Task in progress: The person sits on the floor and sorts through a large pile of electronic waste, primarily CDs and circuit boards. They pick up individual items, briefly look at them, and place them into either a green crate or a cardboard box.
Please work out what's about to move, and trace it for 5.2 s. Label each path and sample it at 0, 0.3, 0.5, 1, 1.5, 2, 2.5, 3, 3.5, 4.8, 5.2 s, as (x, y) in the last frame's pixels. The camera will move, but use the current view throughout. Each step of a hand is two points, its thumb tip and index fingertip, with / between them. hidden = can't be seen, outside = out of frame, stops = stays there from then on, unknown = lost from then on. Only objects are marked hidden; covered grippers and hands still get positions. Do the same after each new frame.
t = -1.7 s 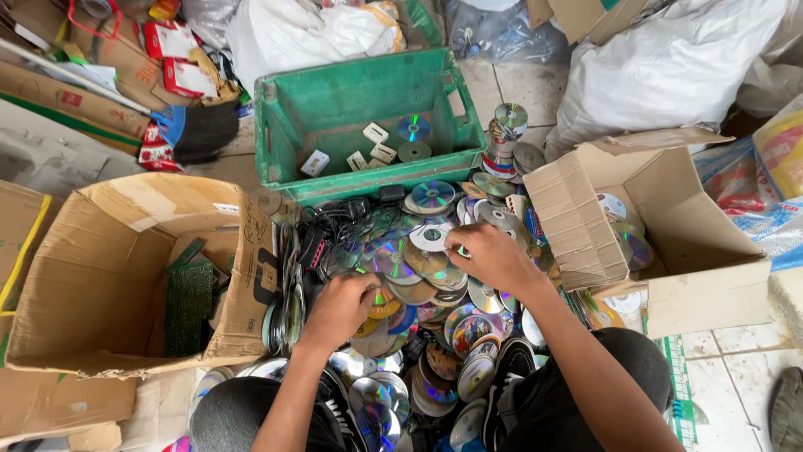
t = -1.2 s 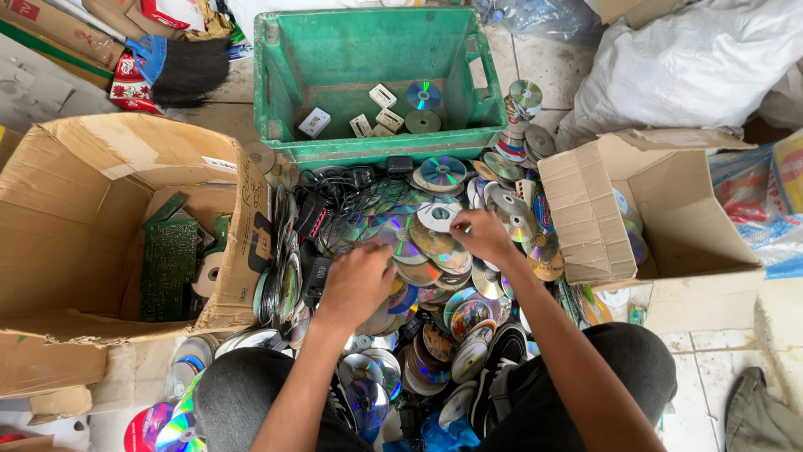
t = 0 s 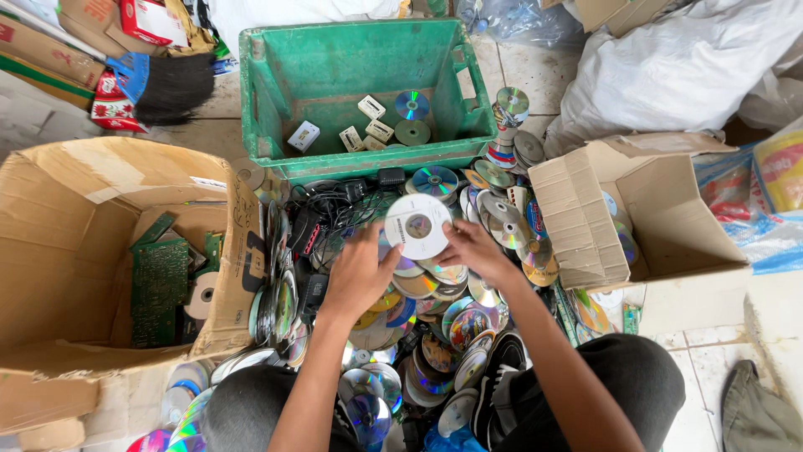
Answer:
white Epson software CD: (418, 226) (434, 256) (437, 292) (431, 269) (432, 250) (426, 256) (424, 254) (427, 257) (436, 268) (414, 229) (391, 183)
left hand: (399, 247)/(388, 236) (407, 264)/(386, 231) (421, 302)/(420, 265) (430, 305)/(406, 250) (425, 302)/(386, 225) (431, 310)/(379, 221) (429, 309)/(377, 221) (428, 310)/(377, 222) (417, 315)/(423, 272) (406, 256)/(376, 221) (380, 199)/(361, 183)
right hand: (445, 223)/(443, 237) (476, 237)/(471, 261) (489, 257)/(489, 287) (469, 282)/(460, 278) (470, 255)/(464, 219) (466, 265)/(466, 218) (453, 305)/(464, 211) (456, 310)/(466, 213) (463, 279)/(458, 231) (444, 244)/(435, 232) (416, 193)/(411, 189)

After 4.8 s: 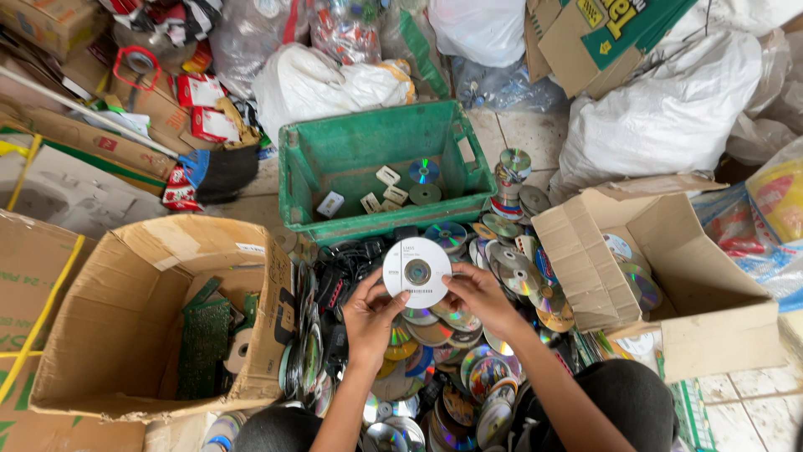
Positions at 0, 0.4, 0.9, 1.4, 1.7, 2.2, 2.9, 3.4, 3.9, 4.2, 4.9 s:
white Epson software CD: (418, 271) (401, 236) (398, 207) (414, 209) (414, 209) (414, 209) (414, 209) (414, 209) (414, 209) (414, 209) hidden
blue and orange 'I love you' CD with silver back: hidden hidden hidden hidden hidden (467, 279) (467, 279) (467, 279) (467, 279) (466, 276) (428, 293)
left hand: (412, 294)/(386, 266) (392, 250)/(375, 238) (388, 219)/(374, 214) (389, 237)/(391, 234) (400, 265)/(404, 263) (403, 354)/(406, 352) (404, 375)/(395, 363) (401, 385)/(392, 370) (404, 381)/(394, 376) (404, 380)/(396, 370) (399, 317)/(389, 322)
right hand: (445, 283)/(438, 274) (423, 243)/(419, 240) (417, 213)/(417, 217) (418, 226)/(413, 231) (425, 256)/(422, 266) (448, 331)/(443, 337) (456, 326)/(450, 323) (466, 335)/(470, 325) (470, 294)/(465, 303) (471, 285)/(468, 298) (444, 301)/(447, 315)

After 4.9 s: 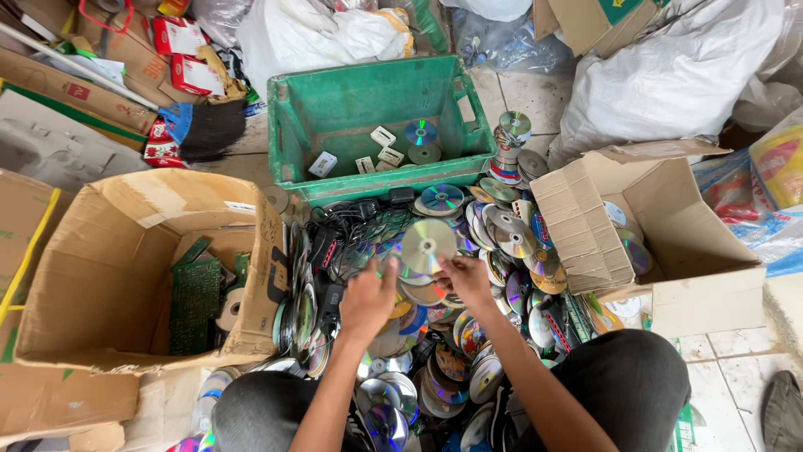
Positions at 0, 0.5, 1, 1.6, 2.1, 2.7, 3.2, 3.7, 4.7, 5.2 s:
blue and orange 'I love you' CD with silver back: (428, 246) (411, 282) (422, 261) (413, 254) (424, 235) (423, 238) (430, 234) (426, 235) (487, 231) (655, 234)
left hand: (400, 268)/(388, 273) (383, 280)/(378, 262) (402, 283)/(400, 269) (401, 271)/(398, 253) (397, 266)/(384, 229) (395, 270)/(383, 233) (400, 273)/(384, 238) (395, 265)/(380, 233) (447, 249)/(433, 212) (595, 231)/(586, 213)
right hand: (443, 255)/(446, 270) (460, 284)/(442, 262) (456, 262)/(454, 247) (448, 267)/(441, 237) (457, 266)/(461, 240) (454, 266)/(448, 249) (460, 254)/(453, 245) (458, 254)/(454, 242) (510, 241)/(504, 206) (659, 250)/(651, 245)

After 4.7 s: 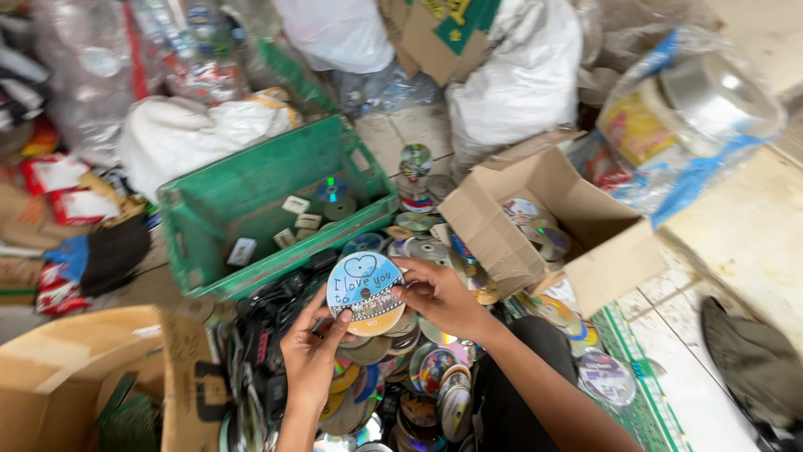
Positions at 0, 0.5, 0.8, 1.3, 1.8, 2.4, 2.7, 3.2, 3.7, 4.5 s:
blue and orange 'I love you' CD with silver back: (365, 294) (522, 238) (560, 239) (562, 249) hidden hidden hidden hidden hidden hidden
small black electronic box with red sockets: (276, 324) (276, 324) (276, 324) (276, 324) (276, 324) (276, 324) (276, 324) (276, 324) (276, 324) (259, 339)
left hand: (346, 317)/(326, 283) (488, 245)/(477, 230) (517, 260)/(512, 253) (501, 262)/(500, 259) (399, 292)/(402, 285) (299, 382)/(305, 361) (297, 384)/(301, 367) (352, 412)/(361, 399) (337, 429)/(338, 406) (304, 412)/(297, 397)
right hand: (394, 294)/(383, 260) (544, 245)/(540, 240) (567, 252)/(567, 256) (566, 242)/(559, 248) (493, 235)/(492, 250) (358, 336)/(352, 330) (356, 357)/(356, 350) (345, 344)/(350, 354) (302, 370)/(294, 367) (255, 365)/(259, 315)

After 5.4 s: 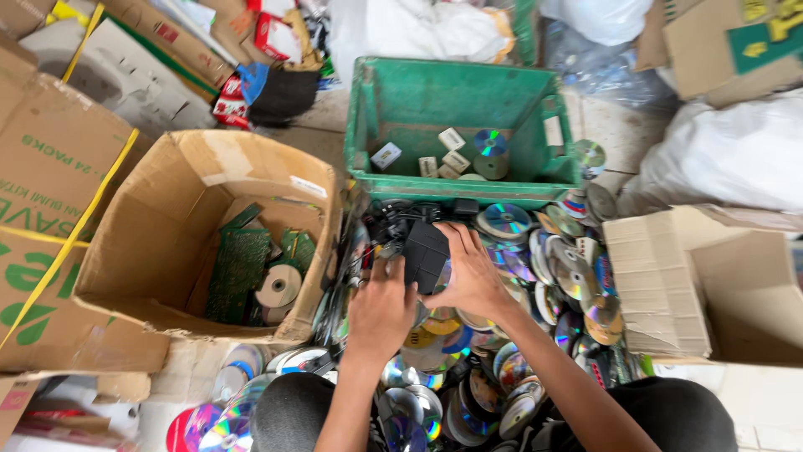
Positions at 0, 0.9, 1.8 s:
small black electronic box with red sockets: (425, 256) (535, 303) (521, 303)
left hand: (413, 290)/(402, 272) (514, 322)/(503, 295) (519, 320)/(498, 250)
right hand: (426, 304)/(436, 227) (522, 352)/(550, 262) (528, 348)/(540, 252)

